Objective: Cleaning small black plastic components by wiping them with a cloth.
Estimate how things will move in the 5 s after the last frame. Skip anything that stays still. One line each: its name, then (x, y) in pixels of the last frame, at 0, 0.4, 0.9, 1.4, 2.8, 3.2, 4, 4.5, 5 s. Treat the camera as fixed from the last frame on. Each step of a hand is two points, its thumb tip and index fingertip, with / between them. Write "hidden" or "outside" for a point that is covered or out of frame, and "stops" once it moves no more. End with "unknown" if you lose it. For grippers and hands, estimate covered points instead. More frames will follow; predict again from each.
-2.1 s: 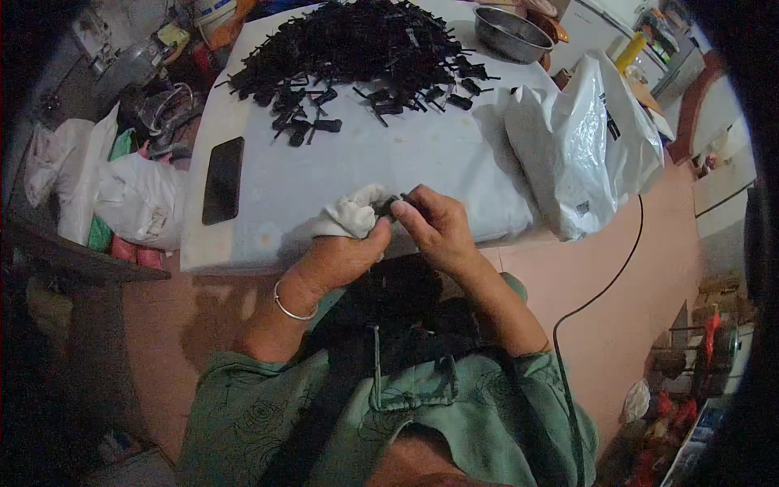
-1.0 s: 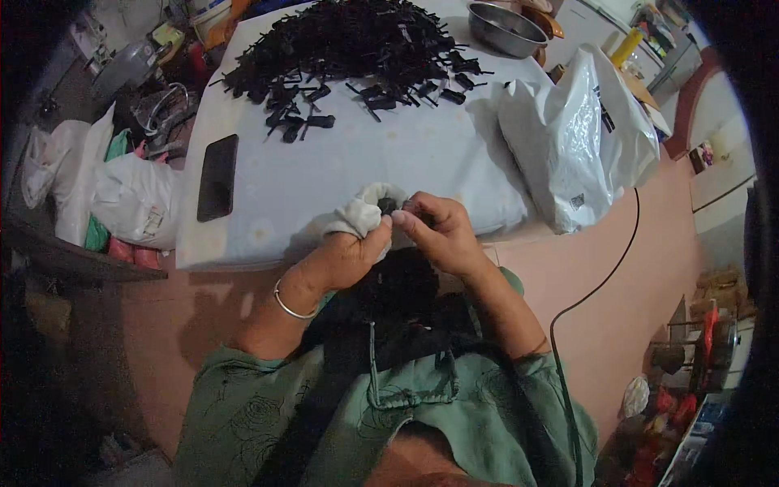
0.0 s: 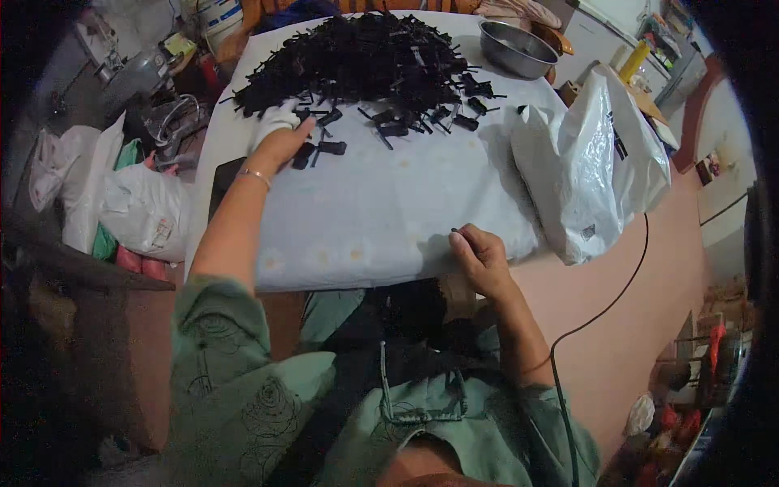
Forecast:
white cloth: (278, 121) (378, 165) (337, 193) (379, 251) (376, 258) (373, 259) (377, 255) (368, 275) (356, 255)
black plastic component: hidden hidden (432, 222) (420, 249) (416, 253) (412, 246) (414, 248) (409, 262) (387, 246)
black plastic component: (331, 147) (430, 197) (443, 210) stops
black plastic component: hidden (436, 170) (451, 192) stops
left hand: (314, 119)/(301, 104) (418, 174)/(410, 151) (369, 190)/(369, 179) (416, 261)/(425, 234) (416, 270)/(419, 245) (408, 264)/(411, 245) (409, 266)/(411, 244) (406, 281)/(407, 259) (394, 265)/(391, 240)
right hand: (453, 236)/(460, 248) (452, 231)/(462, 245) (449, 218)/(454, 206) (427, 263)/(433, 239) (422, 260)/(426, 270) (417, 254)/(409, 270) (421, 259)/(416, 279) (414, 270)/(407, 287) (414, 278)/(412, 275)

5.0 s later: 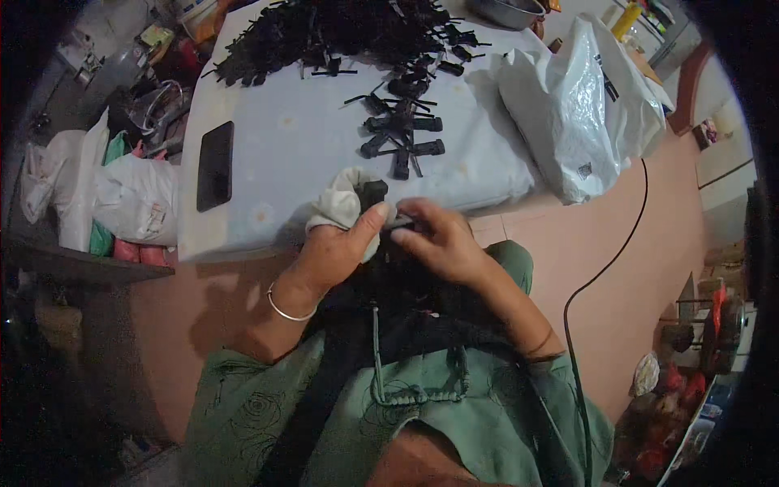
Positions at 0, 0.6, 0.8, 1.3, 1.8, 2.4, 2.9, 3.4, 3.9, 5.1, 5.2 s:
white cloth: (341, 203) (357, 215) (360, 221) (362, 215) (373, 218) (366, 213) (360, 219) (363, 213) (366, 216) (356, 207) (353, 206)
black plastic component: (374, 194) (387, 208) (387, 212) hidden hidden hidden hidden hidden hidden hidden hidden
black plastic component: (428, 149) (428, 149) (428, 149) (428, 149) (408, 204) (407, 206) (398, 204) (394, 202) (392, 202) hidden hidden
black plastic component: (400, 164) (400, 164) (400, 164) (400, 164) (400, 164) (400, 164) (400, 164) (400, 164) (400, 164) (404, 214) (395, 199)
left hand: (382, 209)/(377, 185) (389, 226)/(394, 201) (389, 225)/(393, 207) (402, 215)/(406, 190) (389, 195)/(406, 198) (409, 218)/(412, 202) (400, 213)/(397, 192) (395, 213)/(403, 193) (395, 221)/(399, 205) (390, 204)/(397, 206) (391, 203)/(394, 198)
right hand: (405, 223)/(402, 221) (401, 217)/(408, 228) (398, 223)/(405, 235) (440, 165)/(446, 160) (435, 205)/(431, 179) (415, 200)/(426, 211) (405, 210)/(405, 227) (408, 218)/(408, 219) (397, 211)/(404, 226) (405, 233)/(398, 203) (395, 231)/(399, 206)

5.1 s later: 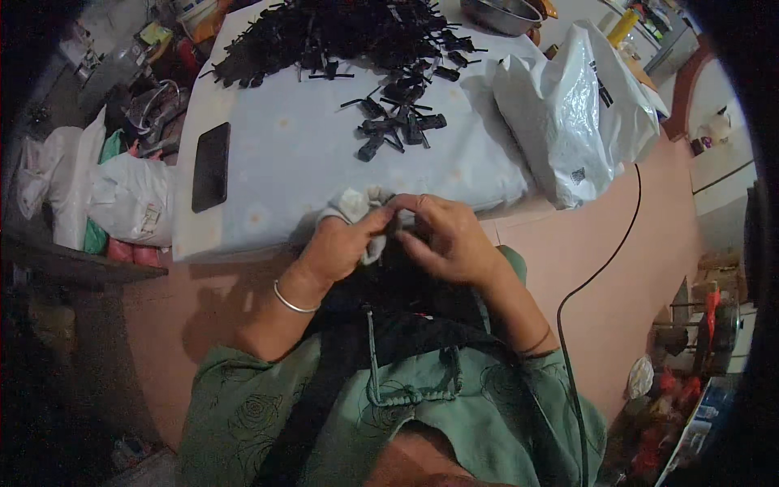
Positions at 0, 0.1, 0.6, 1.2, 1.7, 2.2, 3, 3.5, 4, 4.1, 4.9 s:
white cloth: (353, 209) (350, 209) (355, 219) (348, 210) (353, 211) (369, 227) (368, 230) (356, 204) (364, 213) (356, 204) (356, 215)
black plastic component: (400, 217) (392, 202) (392, 206) (378, 197) (382, 203) (400, 217) (402, 220) hidden hidden hidden hidden
black plastic component: (432, 122) (432, 122) (432, 122) (432, 122) (432, 122) (432, 122) (432, 122) (418, 141) (395, 184) (391, 186) (395, 203)
left hand: (387, 208)/(393, 210) (388, 206)/(390, 201) (393, 221)/(388, 203) (380, 207)/(384, 194) (386, 215)/(389, 195) (401, 236)/(404, 207) (403, 234)/(408, 210) (388, 207)/(392, 191) (380, 186)/(387, 178) (384, 191)/(388, 180) (395, 214)/(392, 197)
right hand: (401, 236)/(395, 206) (391, 233)/(396, 209) (397, 214)/(405, 227) (407, 221)/(408, 212) (405, 235)/(411, 237) (400, 220)/(407, 233) (409, 211)/(417, 228) (424, 169)/(435, 168) (412, 226)/(416, 211) (407, 226)/(415, 209) (401, 210)/(397, 227)

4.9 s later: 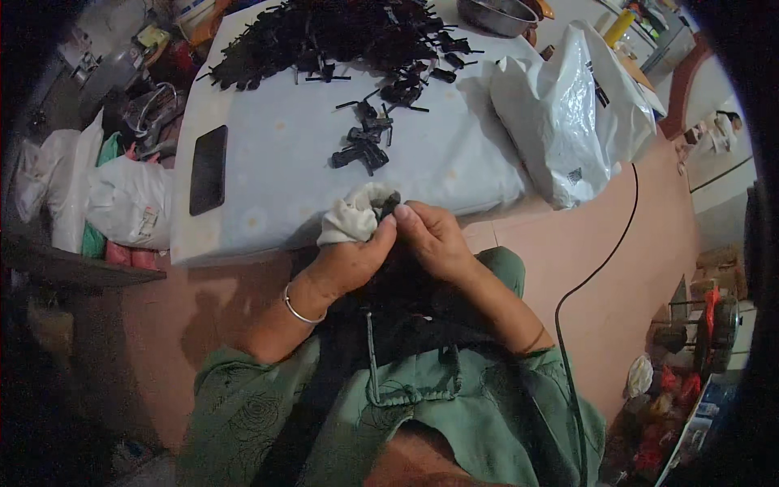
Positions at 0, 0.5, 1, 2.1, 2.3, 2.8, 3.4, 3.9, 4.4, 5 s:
white cloth: (352, 217) (356, 212) (358, 219) (333, 208) (344, 209) (345, 222) (333, 207) (347, 215) (350, 229) (306, 215)
black plastic component: (374, 156) (374, 156) (374, 156) (373, 201) (385, 198) (382, 209) (360, 192) (375, 207) (372, 212) hidden
left hand: (391, 216)/(388, 199) (387, 217)/(395, 199) (388, 223)/(392, 201) (373, 217)/(376, 191) (380, 212)/(383, 188) (381, 220)/(381, 198) (366, 200)/(368, 183) (381, 221)/(385, 198) (379, 229)/(381, 214) (342, 207)/(341, 203)
right hand: (397, 212)/(393, 228) (399, 218)/(399, 218) (390, 215)/(398, 233) (386, 233)/(389, 209) (377, 229)/(387, 219) (385, 215)/(391, 228) (392, 224)/(390, 219) (388, 214)/(393, 222) (382, 214)/(389, 236) (375, 179)/(389, 179)

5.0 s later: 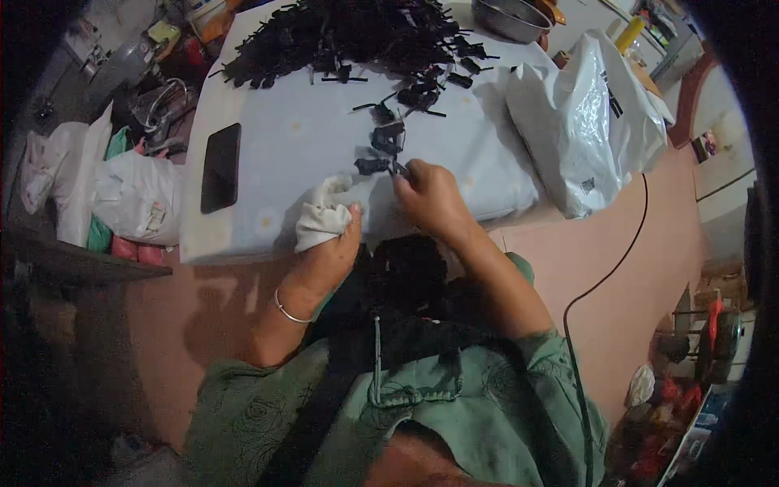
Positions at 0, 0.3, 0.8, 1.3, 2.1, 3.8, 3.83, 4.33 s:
white cloth: (321, 217) (336, 211) (355, 223) (363, 233) (359, 233) (367, 234) (366, 233) (332, 221)
black plastic component: (371, 166) (373, 190) (396, 211) (400, 216) (395, 216) (392, 219) (391, 219) hidden
black plastic component: (385, 145) (385, 145) (385, 145) (385, 145) (385, 145) (385, 145) (385, 145) (385, 162)
left hand: (359, 210)/(357, 205) (374, 199)/(368, 182) (395, 223)/(395, 208) (396, 229)/(400, 211) (395, 226)/(394, 205) (399, 239)/(397, 230) (399, 239)/(397, 230) (368, 216)/(368, 210)
right hand: (392, 183)/(406, 183) (384, 229)/(395, 229) (402, 212)/(411, 226) (401, 218)/(401, 237) (398, 218)/(393, 234) (397, 222)/(398, 244) (398, 221)/(398, 244) (401, 177)/(419, 177)

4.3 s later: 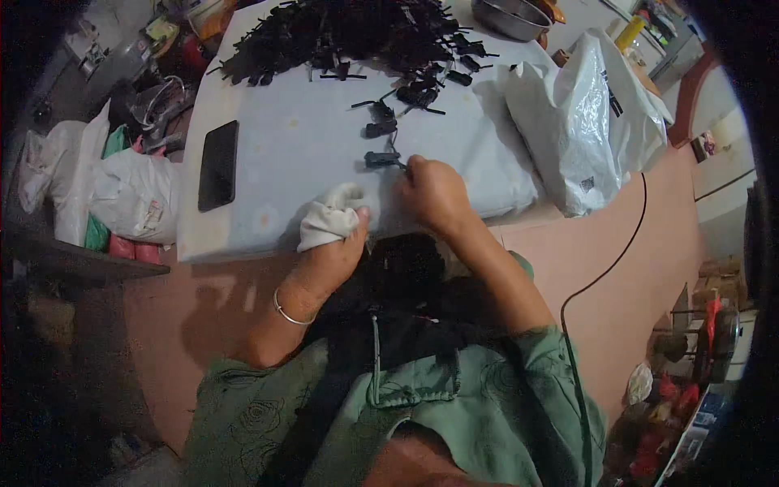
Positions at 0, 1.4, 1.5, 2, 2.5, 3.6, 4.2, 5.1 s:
white cloth: (329, 219) (359, 230) (358, 234) (354, 225) (359, 238) (356, 223) (349, 227) (353, 211)
black plastic component: (381, 159) (400, 217) (396, 216) (398, 217) (399, 220) (386, 218) hidden hidden
black plastic component: (380, 128) (380, 128) (380, 128) (380, 128) (380, 128) (380, 128) (380, 128) (396, 197)
left hand: (365, 214)/(365, 208) (395, 227)/(395, 206) (394, 226)/(393, 208) (395, 233)/(396, 214) (395, 233)/(395, 212) (389, 227)/(394, 201) (391, 233)/(393, 212) (388, 206)/(387, 185)
right hand: (398, 175)/(416, 175) (403, 218)/(397, 234) (400, 214)/(394, 233) (411, 222)/(405, 247) (400, 223)/(396, 243) (408, 220)/(413, 238) (406, 184)/(423, 198) (397, 215)/(412, 219)

